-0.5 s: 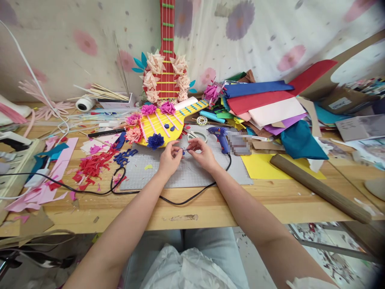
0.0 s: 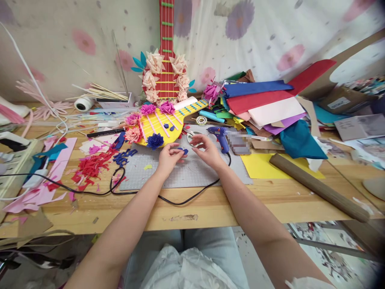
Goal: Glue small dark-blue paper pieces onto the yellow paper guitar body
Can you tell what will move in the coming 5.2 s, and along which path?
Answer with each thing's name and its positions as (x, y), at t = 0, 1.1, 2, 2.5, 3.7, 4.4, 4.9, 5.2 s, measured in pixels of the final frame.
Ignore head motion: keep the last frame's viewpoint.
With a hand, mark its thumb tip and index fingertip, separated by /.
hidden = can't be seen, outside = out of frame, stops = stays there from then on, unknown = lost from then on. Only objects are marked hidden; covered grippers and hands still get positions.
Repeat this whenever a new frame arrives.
blue hot glue gun: (220, 135) (224, 130) (206, 144) (205, 144) (222, 131) (219, 135) stops
small dark-blue paper piece: (185, 151) (182, 149) (180, 150) (181, 150) (181, 149) (181, 146) (185, 142) (175, 147)
left hand: (186, 151)/(179, 145) (182, 151)/(177, 144) (179, 151)/(171, 154) (180, 152)/(172, 155) (181, 149)/(174, 150) (180, 148)/(173, 149) (175, 150)/(167, 142) (157, 150)/(158, 128)
right hand: (193, 148)/(192, 139) (217, 133)/(220, 136) (200, 151)/(203, 152) (200, 151)/(202, 151) (216, 134)/(218, 139) (188, 146)/(190, 145) (185, 141)/(188, 141) (176, 148)/(181, 142)

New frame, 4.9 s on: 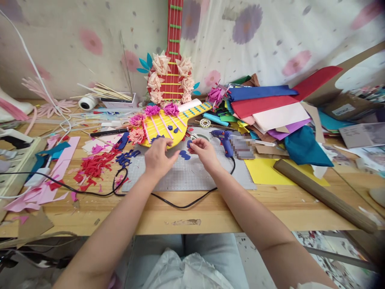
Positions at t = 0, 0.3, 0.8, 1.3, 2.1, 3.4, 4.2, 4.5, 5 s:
small dark-blue paper piece: (189, 144) (179, 149) (165, 151) (164, 149) (166, 148) hidden hidden hidden hidden
left hand: (179, 152)/(172, 144) (161, 152)/(163, 130) (161, 144)/(159, 121) (160, 143)/(157, 120) (161, 150)/(162, 127) (156, 147)/(164, 125) (179, 160)/(186, 149) (181, 162)/(185, 148) (185, 156)/(183, 154)
right hand: (189, 144)/(192, 144) (179, 150)/(185, 145) (165, 152)/(173, 144) (162, 151)/(170, 142) (166, 147)/(173, 142) (170, 144)/(176, 138) (188, 157)/(189, 155) (190, 157)/(190, 156) (199, 152)/(198, 149)

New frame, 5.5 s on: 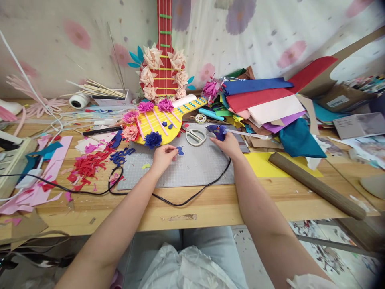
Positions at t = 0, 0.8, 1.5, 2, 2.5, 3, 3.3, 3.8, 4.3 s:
blue hot glue gun: (218, 132) (202, 143) (202, 144) (217, 130) (215, 131) stops
small dark-blue paper piece: (179, 149) (179, 149) (179, 149) (180, 149) (179, 150) (180, 150) (179, 149) (179, 149) (184, 143)
left hand: (181, 149)/(177, 150) (178, 148)/(176, 150) (179, 149)/(177, 150) (181, 151)/(178, 150) (178, 151)/(176, 150) (181, 157)/(180, 140) (180, 156)/(177, 138) (179, 155)/(175, 139) (166, 143)/(158, 120)
right hand: (211, 138)/(217, 137) (198, 151)/(204, 154) (198, 151)/(201, 151) (209, 134)/(209, 140) (212, 139)/(222, 136) (188, 155)/(183, 146) (186, 153)/(184, 149) (182, 154)/(187, 146) (186, 141)/(191, 135)

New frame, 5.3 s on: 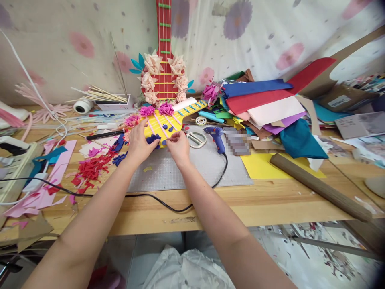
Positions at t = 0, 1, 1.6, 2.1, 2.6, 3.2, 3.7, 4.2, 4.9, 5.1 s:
blue hot glue gun: (216, 136) (216, 136) (216, 136) (216, 136) (216, 136) (216, 136) (216, 136) (215, 134) (201, 148) (201, 148)
left hand: (157, 140)/(149, 119) (156, 141)/(149, 121) (156, 140)/(150, 121) (178, 155)/(186, 143) (175, 159)/(181, 145) (180, 156)/(179, 145) (179, 156)/(173, 145) (178, 155)/(176, 155) stops
right hand: (168, 141)/(172, 137) (164, 142)/(169, 138) (171, 142)/(176, 133) (188, 155)/(186, 150) (185, 157)/(184, 149) (183, 157)/(187, 148) (202, 145)/(208, 148) (210, 140)/(215, 142) (197, 156)/(201, 155) (197, 156)/(200, 154)

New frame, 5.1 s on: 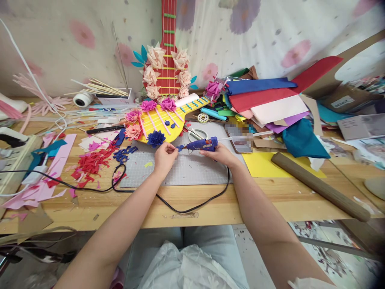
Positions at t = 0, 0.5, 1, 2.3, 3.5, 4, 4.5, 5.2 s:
blue hot glue gun: (203, 144) (203, 144) (203, 145) (219, 130) (224, 134) stops
yellow paper guitar with flowers: (162, 124) (162, 124) (162, 124) (162, 124) (162, 125) (176, 132) (174, 128) (177, 130)
small dark-blue paper piece: (180, 148) (181, 147) (181, 147) (159, 128) (137, 120) (158, 135) (153, 130) (172, 144)
left hand: (178, 149)/(175, 150) (178, 149)/(175, 150) (178, 149)/(175, 150) (157, 129)/(150, 127) (137, 121)/(131, 116) (158, 136)/(154, 129) (153, 131)/(149, 123) (171, 143)/(170, 135)
right hand: (199, 152)/(201, 151) (199, 152)/(200, 150) (200, 153)/(201, 152) (213, 135)/(218, 136) (174, 137)/(175, 134) (194, 139)/(199, 132) (169, 150)/(170, 143) (186, 160)/(177, 152)

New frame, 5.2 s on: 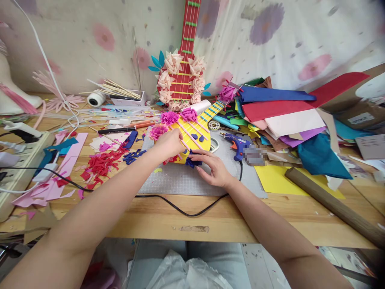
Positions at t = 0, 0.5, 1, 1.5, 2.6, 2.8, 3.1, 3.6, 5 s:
blue hot glue gun: (238, 144) (238, 144) (238, 144) (238, 144) (243, 132) (245, 135) (240, 138) (240, 139) (230, 142)
yellow paper guitar with flowers: (189, 136) (189, 136) (189, 136) (189, 136) (190, 136) (188, 134) (181, 130) (177, 129) (176, 129)
left hand: (183, 149)/(183, 141) (189, 151)/(184, 143) (189, 146)/(184, 144) (190, 138)/(188, 142) (192, 138)/(192, 131) (209, 158)/(208, 135) (198, 147)/(205, 129) (195, 157)/(200, 155) (172, 128)/(172, 118)
right hand: (198, 169)/(190, 160) (200, 168)/(191, 162) (200, 168)/(191, 162) (200, 168)/(191, 160) (241, 144)/(251, 139) (235, 147)/(239, 142) (231, 147)/(238, 141) (230, 148)/(236, 141) (222, 151)/(225, 146)

